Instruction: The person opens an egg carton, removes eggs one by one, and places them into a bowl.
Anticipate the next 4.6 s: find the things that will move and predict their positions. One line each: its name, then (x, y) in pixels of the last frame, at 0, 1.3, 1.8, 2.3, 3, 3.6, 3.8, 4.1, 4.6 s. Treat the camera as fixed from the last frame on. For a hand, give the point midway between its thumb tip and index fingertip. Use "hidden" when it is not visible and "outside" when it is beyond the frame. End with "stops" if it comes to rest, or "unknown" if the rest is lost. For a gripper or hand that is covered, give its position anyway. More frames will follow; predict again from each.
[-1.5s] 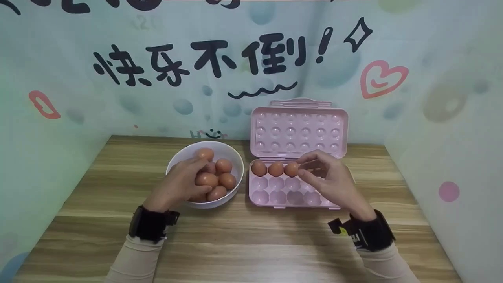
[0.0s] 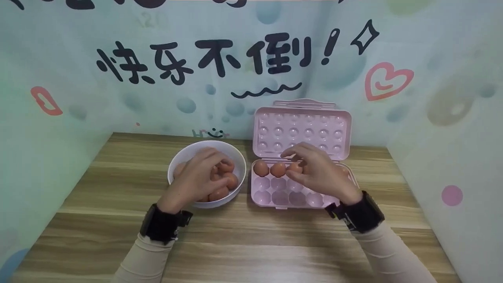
brown egg: (261, 168) (258, 168) (259, 164) (269, 165) (268, 180) (261, 182) (248, 176) (222, 169) (194, 183)
left hand: (228, 169) (242, 172) (241, 171) (243, 168) (262, 175) (262, 177) (248, 171) (222, 165) (197, 177)
right hand: (283, 160) (257, 169) (255, 161) (268, 160) (270, 172) (267, 175) (273, 171) (285, 163) (289, 160)

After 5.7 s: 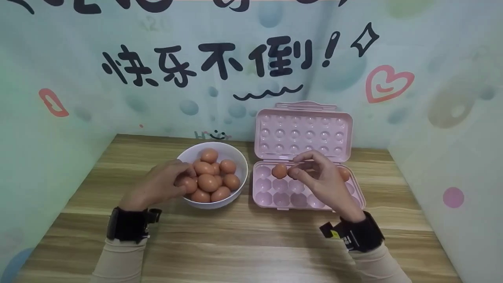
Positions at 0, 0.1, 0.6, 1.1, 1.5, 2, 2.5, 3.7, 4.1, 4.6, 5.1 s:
brown egg: (280, 171) (280, 171) (280, 171) (280, 171) (280, 171) (276, 171) (275, 171) (278, 180) (273, 187) (261, 182) (222, 171)
left hand: (189, 178) (190, 176) (216, 169) (244, 168) (254, 174) (257, 178) (257, 178) (265, 176) (271, 182) (261, 177) (223, 168)
right hand: (291, 162) (292, 161) (294, 158) (283, 159) (275, 164) (274, 170) (274, 169) (277, 173) (273, 179) (277, 177) (287, 170)

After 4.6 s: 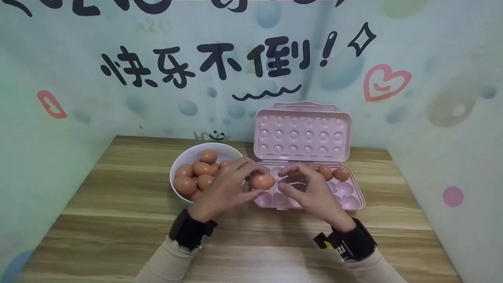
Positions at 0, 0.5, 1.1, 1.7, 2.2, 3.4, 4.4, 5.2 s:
brown egg: (263, 181) (222, 171) (226, 181) stops
left hand: (262, 176) (223, 168) (228, 176) (227, 177) (236, 170) (264, 181) (263, 184) (266, 175)
right hand: (278, 175) (287, 169) (287, 168) (288, 169) (297, 161) (287, 165) (288, 169) (283, 167)

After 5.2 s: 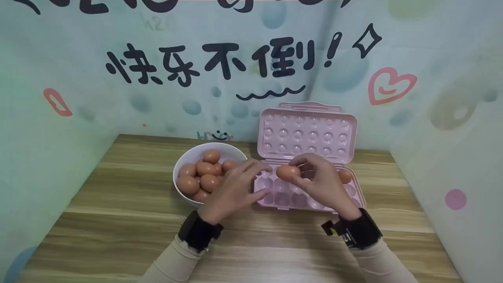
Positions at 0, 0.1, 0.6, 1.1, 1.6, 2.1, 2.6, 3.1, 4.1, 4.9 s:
brown egg: (288, 172) (286, 176) (278, 185) (260, 173) (227, 154) (234, 164) stops
left hand: (269, 174) (271, 176) (279, 181) (262, 169) (230, 150) (236, 159) (241, 163) (240, 153) (267, 173) (269, 177)
right hand: (286, 167) (285, 170) (280, 179) (298, 166) (315, 157) (315, 158) (313, 159) (318, 157) (306, 161) (306, 169)

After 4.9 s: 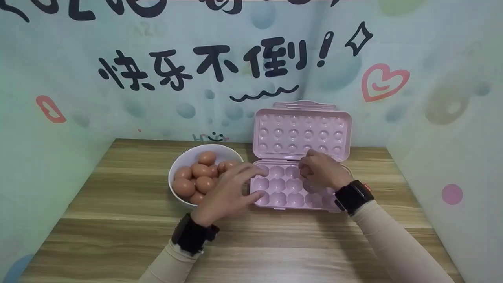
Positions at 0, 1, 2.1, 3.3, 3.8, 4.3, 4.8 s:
brown egg: (306, 170) (307, 165) (280, 186) (245, 163) (220, 152) stops
left hand: (265, 178) (264, 176) (279, 181) (245, 159) (223, 147) stops
right hand: (302, 168) (303, 164) (281, 179) (304, 162) stops

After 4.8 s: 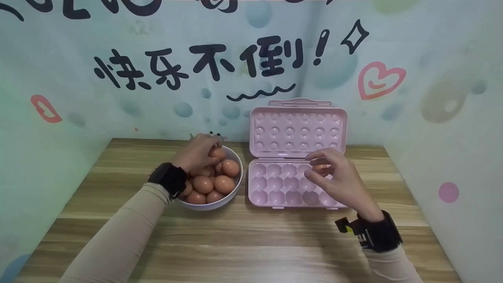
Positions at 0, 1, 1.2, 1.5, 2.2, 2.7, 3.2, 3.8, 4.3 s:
brown egg: (320, 170) (320, 170) (320, 170) (320, 170) (317, 169) (318, 168) (311, 165) (293, 176) (282, 185)
left hand: (219, 149) (228, 151) (235, 156) (249, 166) (262, 180) (262, 181) (262, 175) (273, 174) (281, 180)
right hand: (305, 161) (312, 156) (313, 156) (312, 161) (317, 168) (315, 166) (310, 160) (293, 170) (281, 179)

